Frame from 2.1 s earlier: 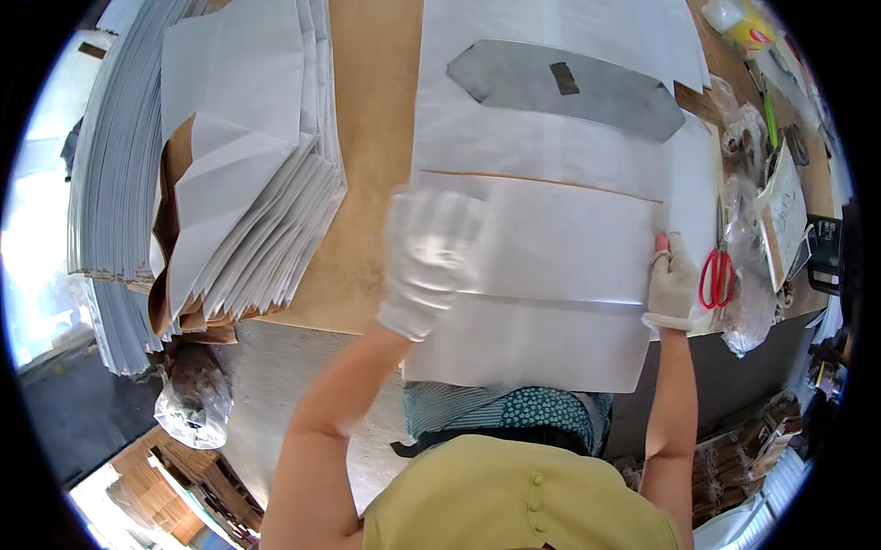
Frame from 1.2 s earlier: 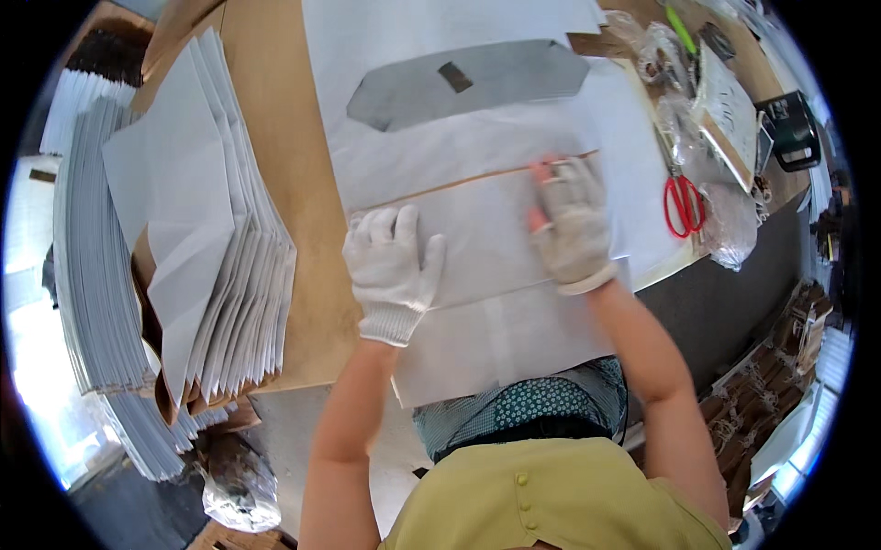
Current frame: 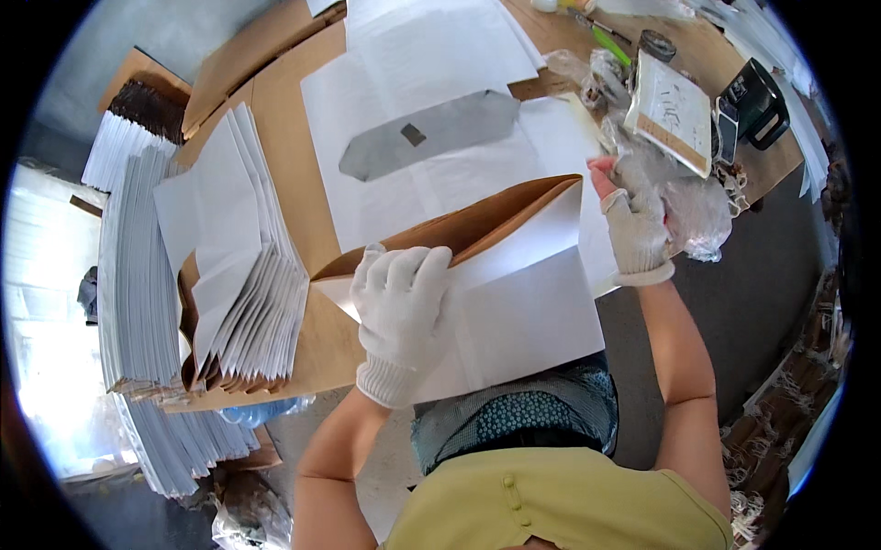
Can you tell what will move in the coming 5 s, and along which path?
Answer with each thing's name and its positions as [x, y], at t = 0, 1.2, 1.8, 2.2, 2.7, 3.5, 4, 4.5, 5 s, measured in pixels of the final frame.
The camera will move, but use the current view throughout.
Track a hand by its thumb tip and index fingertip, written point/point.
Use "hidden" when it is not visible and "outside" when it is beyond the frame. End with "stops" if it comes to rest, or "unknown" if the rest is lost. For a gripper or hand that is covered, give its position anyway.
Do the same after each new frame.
grey metal template plate: [420, 133] [420, 133] [420, 133] [420, 133] [420, 133] [420, 133] [420, 133] [420, 134] [488, 157]
white paper bag with brown lining: [434, 206] [462, 210] [436, 234] [416, 232] [413, 242] [424, 244] [435, 237] [424, 204] [414, 222]
left hand: [444, 289]/[443, 256] [501, 236]/[507, 242] [458, 225]/[446, 227] [363, 282]/[366, 256] [311, 278]/[351, 262] [405, 284]/[377, 254] [432, 288]/[401, 246] [432, 293]/[400, 254] [404, 346]/[377, 314]
right hand: [595, 175]/[592, 175] [545, 273]/[541, 236] [495, 273]/[489, 229] [457, 259]/[448, 209] [397, 322]/[392, 300] [485, 368]/[457, 359] [483, 274]/[469, 226] [472, 129]/[471, 98] [591, 177]/[592, 159]

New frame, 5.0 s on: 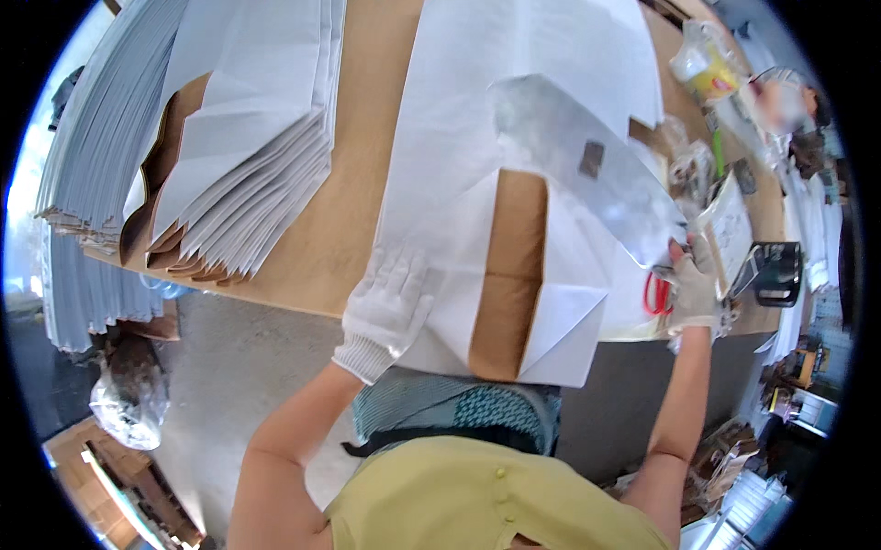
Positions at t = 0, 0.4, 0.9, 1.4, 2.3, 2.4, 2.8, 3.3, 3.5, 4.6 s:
grey metal template plate: [589, 162] [496, 262] [490, 259] [488, 260] [492, 246] [493, 247] [515, 247] [505, 266] [499, 264] [560, 138]
white paper bag with brown lining: [516, 179] [509, 193] [509, 193] [506, 209] [498, 189] [497, 190] [507, 193] [515, 186] [515, 170] [252, 87]
left hand: [427, 299]/[419, 251] [399, 286]/[405, 261] [440, 291]/[443, 284] [448, 294]/[452, 283] [481, 240]/[493, 225] [488, 259]/[500, 252] [484, 246]/[490, 209] [422, 245]/[421, 219] [370, 264]/[393, 258] [94, 235]/[73, 225]
right hand: [672, 245]/[675, 230] [600, 269]/[606, 255] [591, 246]/[589, 225] [571, 305]/[573, 274] [571, 270]/[574, 235] [568, 268]/[572, 238] [525, 236]/[519, 210] [594, 262]/[598, 231] [594, 296]/[610, 256] [596, 385]/[598, 356]

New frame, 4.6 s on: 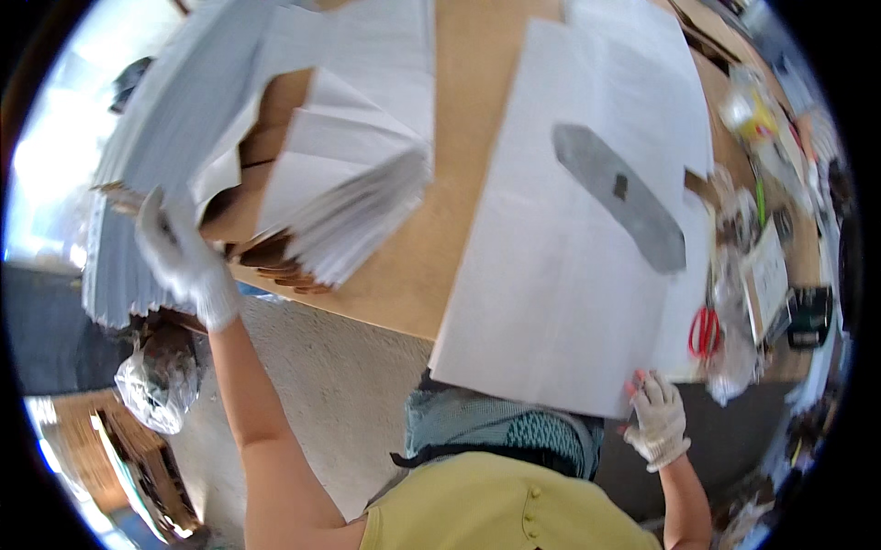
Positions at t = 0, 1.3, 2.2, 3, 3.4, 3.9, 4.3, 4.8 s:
white paper bag with brown lining: [571, 227] [575, 224] [575, 218] [604, 219] [598, 263] [582, 248] [582, 246] [560, 249]
left hand: [178, 207]/[156, 192] [489, 250]/[472, 269] [547, 255]/[539, 226] [601, 256]/[615, 231] [554, 413]/[543, 410] [601, 322]/[599, 306] [627, 255]/[613, 266] [607, 257]/[591, 248]
right hand: [633, 415]/[638, 387] [675, 283]/[675, 276] [568, 250]/[576, 217] [697, 278]/[700, 268] [678, 299]/[678, 290] [662, 335]/[661, 328] [627, 340]/[639, 313] [593, 327]/[606, 289]

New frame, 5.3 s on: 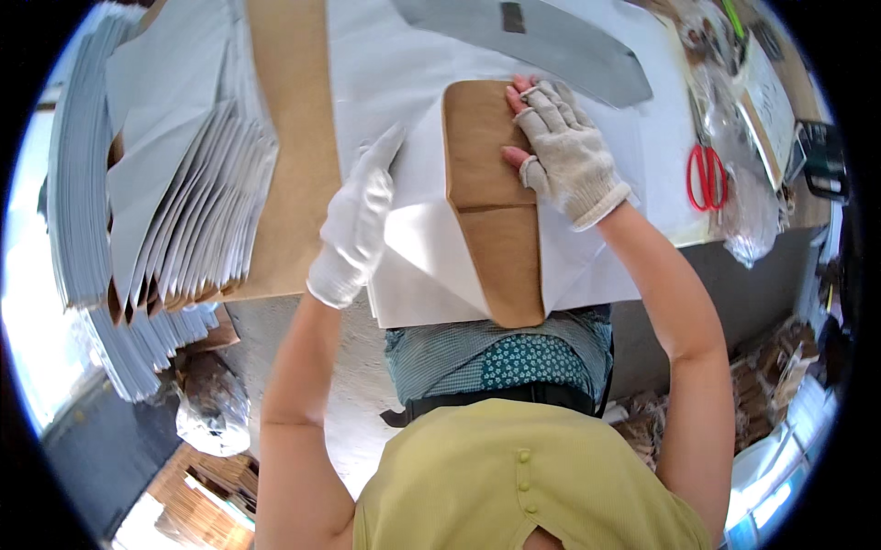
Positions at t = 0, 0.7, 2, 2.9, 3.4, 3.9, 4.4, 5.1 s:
grey metal template plate: [520, 27] [520, 27] [564, 88] [486, 203] [489, 202] [493, 186] [489, 200] [540, 164]
white paper bag with brown lining: [489, 131] [501, 134] [493, 118] [489, 132] [493, 135] [488, 118] [483, 118] [493, 72]
left hand: [377, 172]/[398, 135] [416, 175]/[393, 124] [409, 257]/[381, 204] [438, 259]/[436, 255] [453, 251]/[447, 236] [461, 180]/[455, 154] [484, 245]/[492, 230] [440, 191]/[442, 164]
right hand: [514, 151]/[520, 94] [525, 167]/[502, 120] [703, 156]/[701, 132] [595, 170]/[595, 145] [598, 243]/[597, 209] [603, 205]/[598, 130] [583, 203]/[568, 167] [571, 194]/[561, 161]

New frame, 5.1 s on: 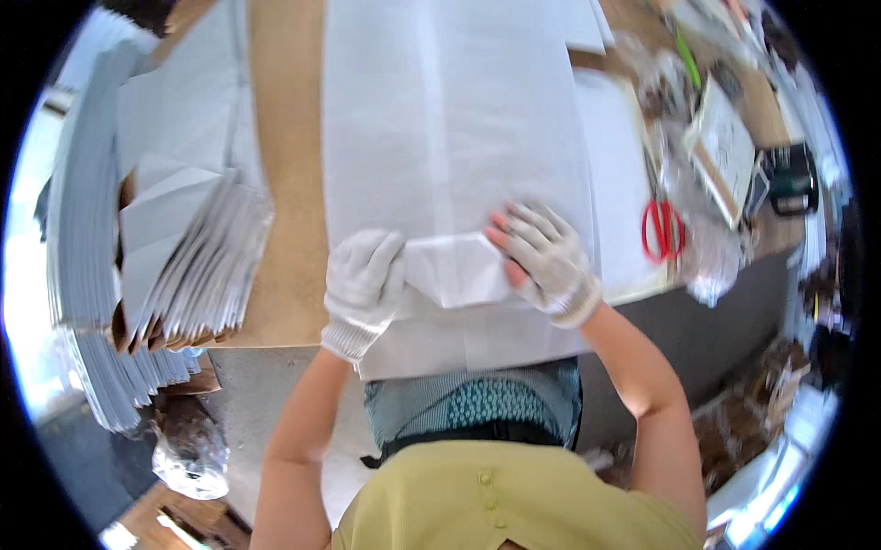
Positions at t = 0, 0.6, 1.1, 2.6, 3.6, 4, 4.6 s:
grey metal template plate: [485, 239] [517, 221] [478, 111] stops
white paper bag with brown lining: [447, 151] [454, 154] [158, 147] [186, 138] stops
white paper bag with brown lining: hidden hidden [463, 160] [448, 168] [449, 176] [444, 172] [464, 156]
left hand: [397, 260]/[397, 238] [323, 255]/[336, 252] [78, 263]/[91, 266] [346, 229]/[341, 245] [401, 227]/[390, 196] [405, 224]/[390, 186] [439, 204]/[447, 156]
right hand: [508, 259]/[500, 230] [617, 223]/[616, 205] [653, 201]/[657, 172] [579, 193]/[579, 181] [573, 172]/[595, 159] [455, 198]/[455, 159] [590, 198]/[595, 175]

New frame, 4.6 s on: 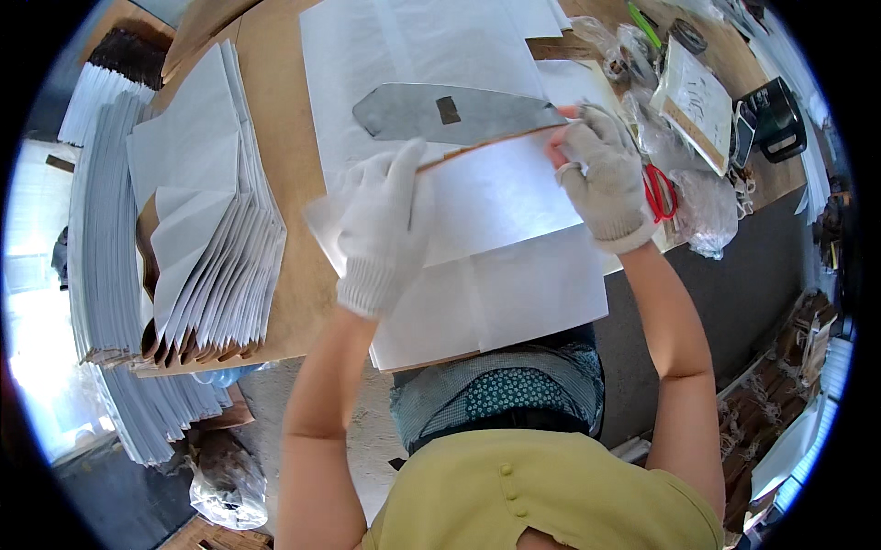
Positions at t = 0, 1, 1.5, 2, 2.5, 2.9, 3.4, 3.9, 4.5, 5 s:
white paper bag with brown lining: [440, 151] [468, 176] [457, 180] [453, 202] [453, 204] [451, 190] [428, 194] [414, 208] [429, 203] [433, 193]
left hand: [422, 193]/[421, 152] [515, 250]/[511, 233] [499, 157]/[507, 172] [503, 182]/[493, 191] [484, 187]/[472, 186] [422, 165]/[418, 144] [280, 232]/[334, 213] [364, 248]/[351, 214] [414, 228]/[373, 189] [444, 240]/[399, 188]
right hand: [556, 161]/[555, 140] [609, 215]/[602, 209] [556, 251]/[558, 209] [536, 264]/[542, 215] [524, 315]/[506, 290] [508, 247]/[514, 190] [406, 259]/[387, 242] [419, 241]/[394, 223] [475, 337]/[451, 335] [484, 231]/[473, 178]

